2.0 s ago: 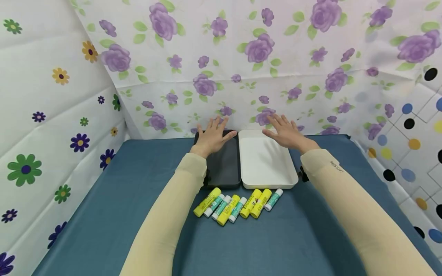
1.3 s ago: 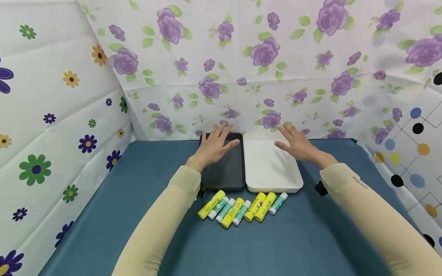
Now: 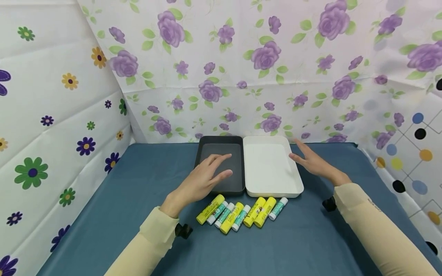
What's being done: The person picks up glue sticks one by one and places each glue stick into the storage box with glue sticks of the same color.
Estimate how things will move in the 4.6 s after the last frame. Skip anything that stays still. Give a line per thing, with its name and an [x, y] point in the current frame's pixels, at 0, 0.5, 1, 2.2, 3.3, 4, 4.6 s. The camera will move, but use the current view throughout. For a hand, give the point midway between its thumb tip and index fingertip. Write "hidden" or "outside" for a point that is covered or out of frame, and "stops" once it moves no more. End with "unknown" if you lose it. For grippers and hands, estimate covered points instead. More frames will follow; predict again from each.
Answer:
left hand: [229, 164] [222, 178] [223, 187] [213, 203] stops

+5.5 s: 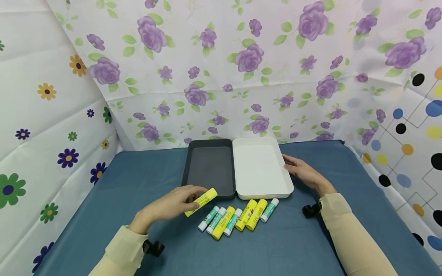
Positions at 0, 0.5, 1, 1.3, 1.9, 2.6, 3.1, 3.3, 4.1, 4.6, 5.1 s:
yellow glue stick: [201, 202] [202, 184] [201, 165] [202, 159] [206, 153] [208, 153] [211, 157] stops
left hand: [203, 196] [203, 179] [202, 161] [201, 155] [206, 150] [208, 151] [210, 156] [210, 158] [210, 156] [211, 153] [212, 152]

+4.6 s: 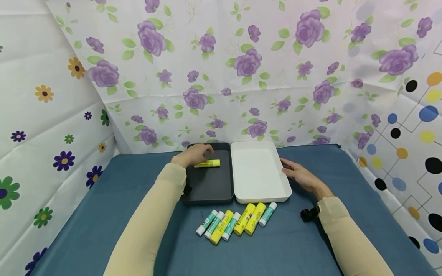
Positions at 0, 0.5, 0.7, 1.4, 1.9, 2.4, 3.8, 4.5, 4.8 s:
left hand: [209, 156] [210, 155] [210, 156] [209, 166] [208, 185] [208, 196] [209, 214] stops

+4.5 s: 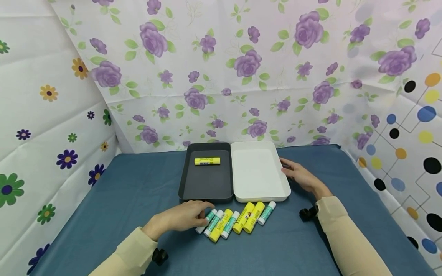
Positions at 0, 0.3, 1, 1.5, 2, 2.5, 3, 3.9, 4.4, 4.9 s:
green and white glue stick: [207, 220] [207, 220] [205, 217] [203, 218] [204, 216] [209, 209] [214, 202] [235, 182] [241, 174] [252, 164]
left hand: [210, 213] [210, 215] [206, 214] [202, 215] [203, 214] [207, 207] [213, 198] [232, 179] [238, 172] [249, 163]

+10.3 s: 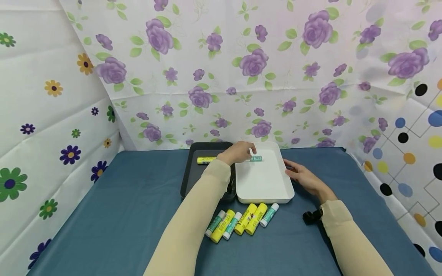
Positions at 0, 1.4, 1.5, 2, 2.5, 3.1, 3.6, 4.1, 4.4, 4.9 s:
left hand: [250, 155] [234, 167] [231, 168] [221, 179] [218, 188] [217, 198] [214, 207] [217, 214] stops

